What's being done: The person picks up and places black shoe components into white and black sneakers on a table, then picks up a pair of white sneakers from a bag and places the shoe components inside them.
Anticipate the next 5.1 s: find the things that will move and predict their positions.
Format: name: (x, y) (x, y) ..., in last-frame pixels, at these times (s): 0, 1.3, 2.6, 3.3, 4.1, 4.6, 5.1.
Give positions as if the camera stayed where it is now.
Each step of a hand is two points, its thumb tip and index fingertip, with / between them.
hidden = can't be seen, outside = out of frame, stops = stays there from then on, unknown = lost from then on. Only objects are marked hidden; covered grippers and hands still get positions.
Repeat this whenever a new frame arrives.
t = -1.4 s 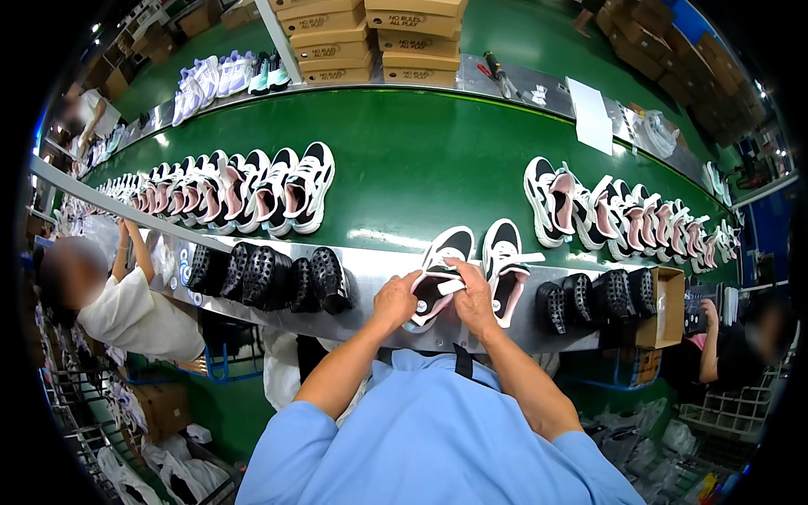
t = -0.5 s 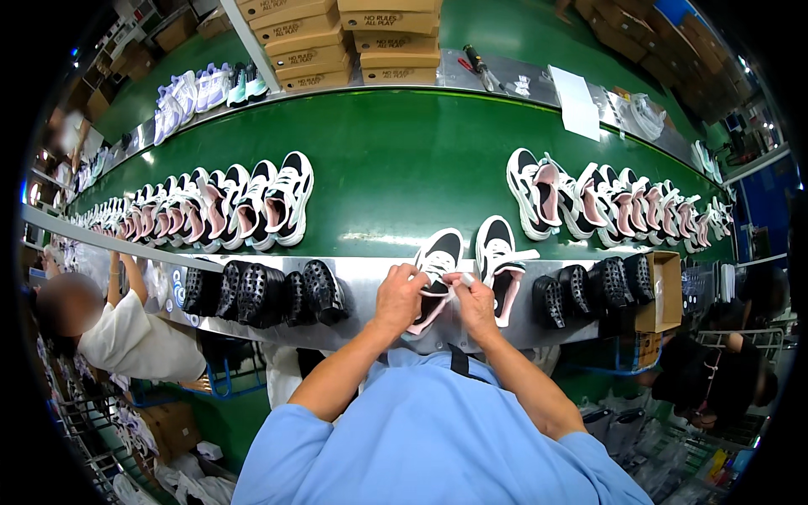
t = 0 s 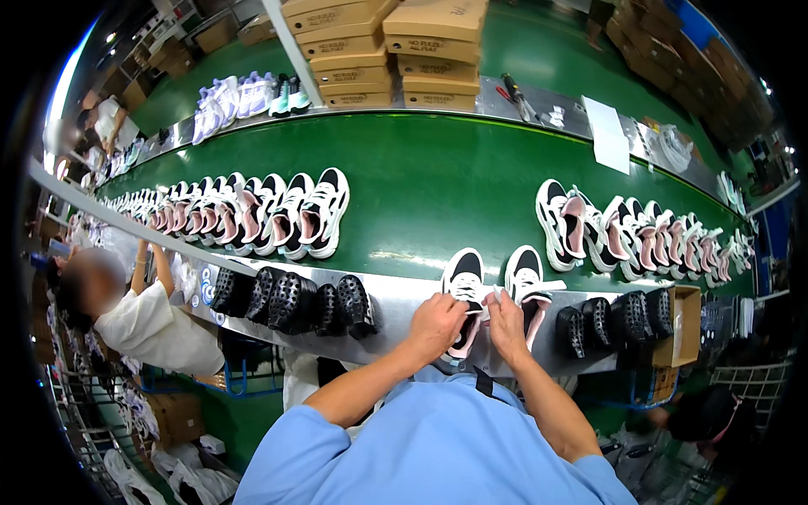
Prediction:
white and black sneaker: (462, 297) (354, 219) (332, 226) stops
white and black sneaker: (528, 293) (398, 222) (372, 223) stops
white and black sneaker: (559, 225) (557, 226) (482, 318) (488, 305) stops
white and black sneaker: (601, 234) (589, 229) (511, 303) (507, 302) (516, 305) (516, 317) (532, 314)
black perforated shoe insert: hidden hidden (628, 315) (516, 325) hidden hidden hidden
left hand: (462, 318)/(462, 310) (360, 281)/(368, 253) (488, 291)/(479, 281) (510, 303)/(502, 295) (493, 339)/(502, 309) (363, 329)/(355, 319) (261, 321)/(243, 313)
right hand: (491, 296)/(486, 302) (582, 259)/(586, 254) (623, 333)/(636, 336) (522, 342)/(532, 349) (521, 320)/(528, 327) (526, 350)/(538, 350) (473, 355)/(485, 354)

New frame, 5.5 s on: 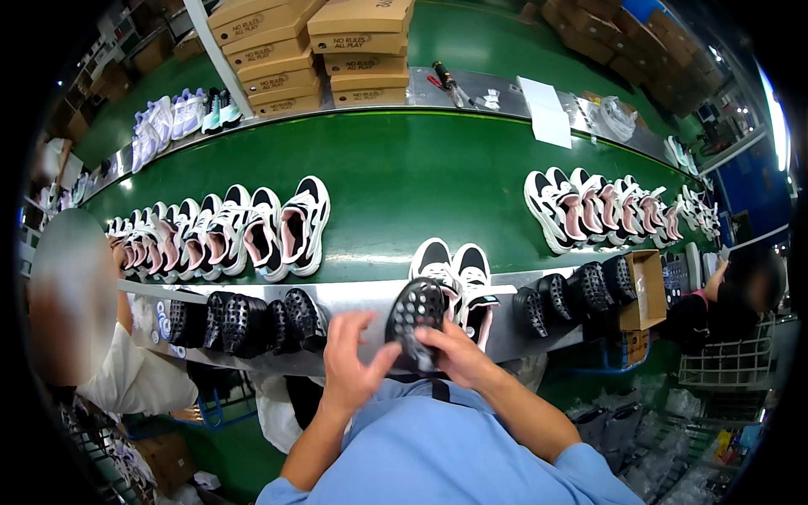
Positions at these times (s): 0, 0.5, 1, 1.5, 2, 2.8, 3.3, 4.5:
white and black sneaker: (433, 278) (433, 278) (421, 291) (421, 296) (422, 299) (429, 306) (426, 312) (404, 334)
black perforated shoe insert: (415, 323) (448, 342) (438, 324) (426, 314) hidden hidden hidden hidden
left hand: (396, 348)/(375, 315) (432, 308)/(421, 298) (412, 289)/(416, 280) (420, 295)/(424, 291) (413, 326)/(406, 287) (426, 335)/(433, 324) (411, 352)/(413, 345) (371, 356)/(370, 324)
right hand: (418, 330)/(410, 322) (457, 367)/(478, 360) (453, 346)/(472, 347) (426, 339)/(439, 321) (424, 322)/(445, 295) (441, 294)/(441, 298) (440, 298)/(436, 301) (430, 318)/(431, 320)

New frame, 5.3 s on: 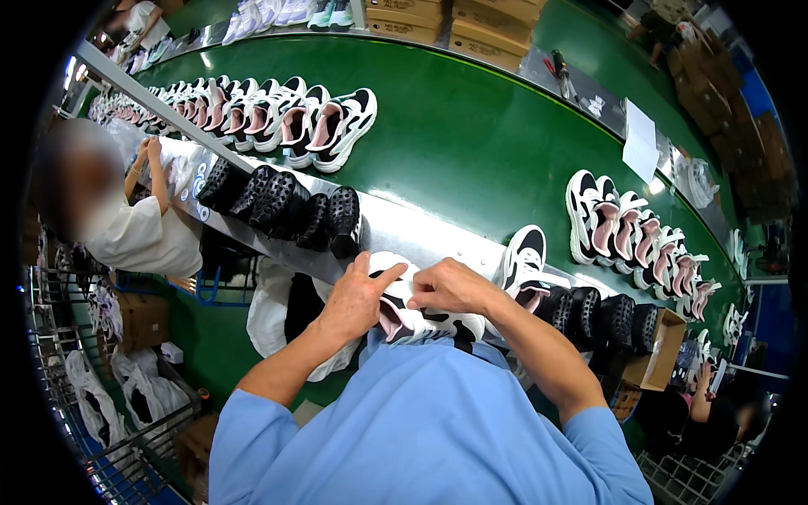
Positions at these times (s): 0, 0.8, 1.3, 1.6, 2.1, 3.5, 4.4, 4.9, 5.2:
white and black sneaker: (417, 309) (432, 252) (441, 253) (441, 253) (441, 253) (441, 253) (450, 252) (441, 188) (374, 140)
white and black sneaker: (523, 271) (523, 271) (521, 287) (524, 291) (515, 279) (507, 281) (499, 276) (483, 202) (419, 152)
left hand: (375, 296)/(402, 266) (392, 280)/(386, 261) (478, 295)/(478, 289) (486, 306)/(479, 294) (494, 288)/(477, 293) (492, 292)/(480, 298) (419, 311)/(434, 303) (466, 238)/(458, 223) (389, 194)/(388, 175)
right hand: (414, 301)/(426, 296) (484, 303)/(495, 296) (505, 298)/(516, 284) (498, 303)/(517, 289) (490, 304)/(488, 312) (499, 299)/(493, 308) (492, 309)/(496, 311) (570, 265)/(584, 240) (571, 259)/(581, 248)

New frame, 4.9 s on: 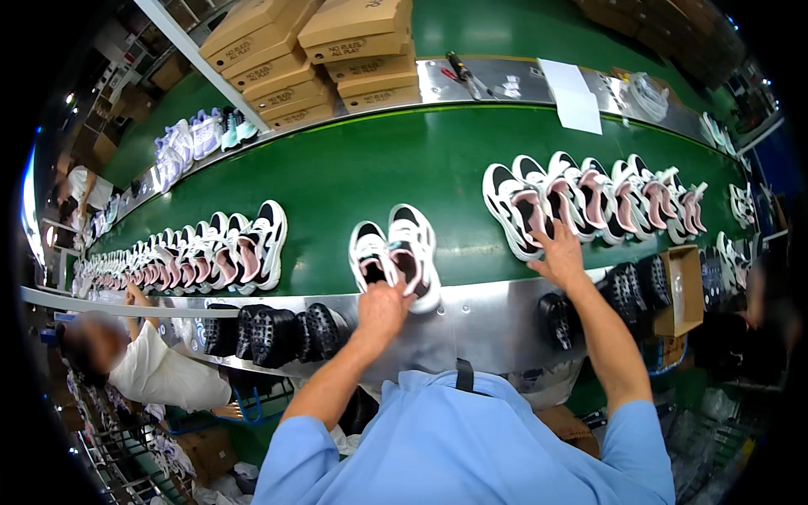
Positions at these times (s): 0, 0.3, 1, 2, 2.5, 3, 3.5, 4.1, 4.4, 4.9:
white and black sneaker: (372, 263) (305, 244) (290, 250) stops
white and black sneaker: (413, 258) (345, 235) (324, 240) stops
white and black sneaker: (513, 211) (513, 210) (430, 312) (430, 305) (430, 305) (434, 306) (446, 302) (446, 302) (446, 302) (465, 295)
white and black sneaker: (539, 198) (543, 198) (472, 297) (482, 299) (494, 298) (491, 292) (498, 298) (509, 294) stops
black perforated shoe insert: hidden hidden hidden (500, 334) (504, 314) hidden hidden hidden hidden hidden
black perforated shoe insert: hidden hidden hidden hidden hidden hidden hidden (290, 354) (441, 364) (475, 361)
left hand: (412, 299)/(399, 288) (336, 287)/(328, 271) (440, 312)/(433, 284) (479, 300)/(468, 292) (497, 323)/(500, 276) (450, 344)/(434, 322) (287, 358)/(278, 353) (311, 371)/(284, 360) (429, 354)/(419, 322) (458, 312)/(446, 297)
right hand: (533, 265)/(535, 233) (533, 257)/(539, 240) (527, 342)/(543, 320) (517, 355)/(535, 358) (508, 329)/(521, 320) (500, 308)/(513, 305) (507, 343)/(521, 345) (419, 349)/(429, 339) (438, 371)/(432, 357) (481, 378)/(506, 365)

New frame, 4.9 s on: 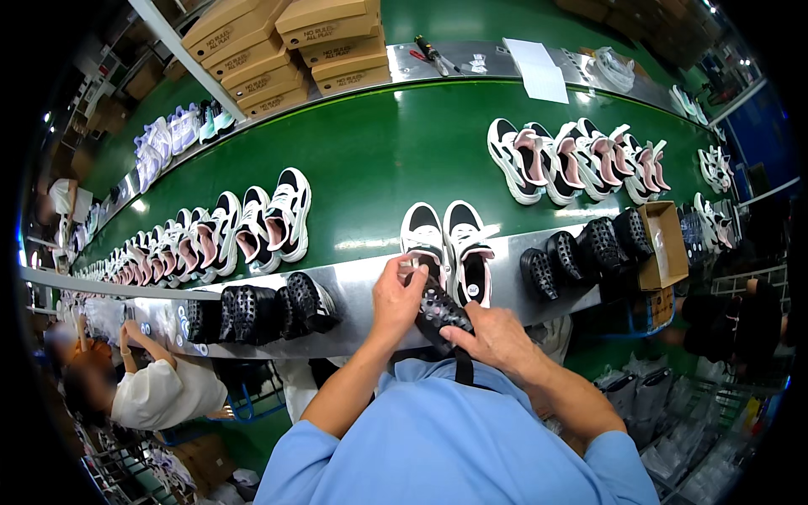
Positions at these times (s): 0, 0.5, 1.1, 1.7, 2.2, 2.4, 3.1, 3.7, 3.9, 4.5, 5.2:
white and black sneaker: (424, 249) (412, 261) (422, 265) (420, 260) (415, 259) (397, 241) (295, 217) stops
white and black sneaker: (470, 254) (470, 254) (470, 254) (470, 254) (455, 252) (436, 239) (327, 209) stops
white and black sneaker: (516, 160) (516, 160) (516, 160) (516, 160) (516, 160) (516, 160) (465, 183) (417, 268) (410, 262) stops
white and black sneaker: (553, 163) (553, 163) (553, 163) (553, 163) (553, 163) (553, 163) (504, 183) (465, 262) (464, 261) (479, 263) (494, 250)
black perforated shoe insert: (441, 316) (425, 266) hidden hidden hidden hidden hidden hidden hidden hidden hidden
black perforated shoe insert: hidden hidden hidden hidden hidden hidden hidden (621, 239) (608, 241) (585, 261) (500, 269)
left hand: (420, 267)/(406, 253) (417, 254)/(419, 250) (428, 255)/(421, 258) (420, 303)/(403, 266) (463, 329)/(461, 289) (436, 289)/(425, 275) (387, 243)/(381, 223) (450, 268)/(434, 237) (452, 260)/(443, 251) (471, 259)/(456, 260) (489, 278)/(486, 233)
right hand: (448, 332)/(475, 319) (427, 290)/(445, 273) (429, 281)/(439, 275) (431, 276)/(446, 265) (477, 282)/(477, 262) (479, 263)/(484, 237) (478, 226)/(480, 218) (622, 256)/(634, 252) (607, 261)/(624, 259) (589, 293)/(602, 297) (502, 285)/(519, 270)

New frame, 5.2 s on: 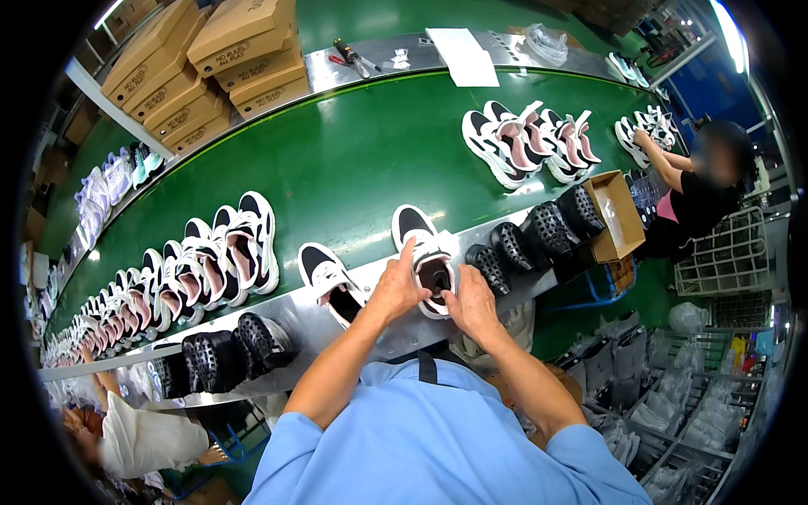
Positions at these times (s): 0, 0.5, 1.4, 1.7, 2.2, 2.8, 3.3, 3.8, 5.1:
white and black sneaker: (333, 285) (338, 287) (369, 268) (369, 268) (369, 268) (360, 283) (373, 277) (372, 281) (359, 281)
black perforated shoe insert: hidden hidden (194, 369) (291, 329) (391, 339) (389, 285) hidden hidden hidden
left hand: (425, 287)/(412, 240) (395, 331)/(368, 306) (203, 395)/(187, 393) (303, 373)/(270, 357) (368, 303)/(361, 298) (358, 278)/(361, 273) (366, 280)/(372, 275) (373, 309)/(348, 276) (363, 308)/(364, 296)
right hand: (439, 292)/(455, 273) (434, 273)/(444, 263) (388, 338)/(397, 335) (325, 336)/(329, 323) (399, 358)/(419, 327) (405, 301)/(420, 293) (394, 304)/(400, 292) (381, 304)/(399, 290) (356, 268)/(356, 273)

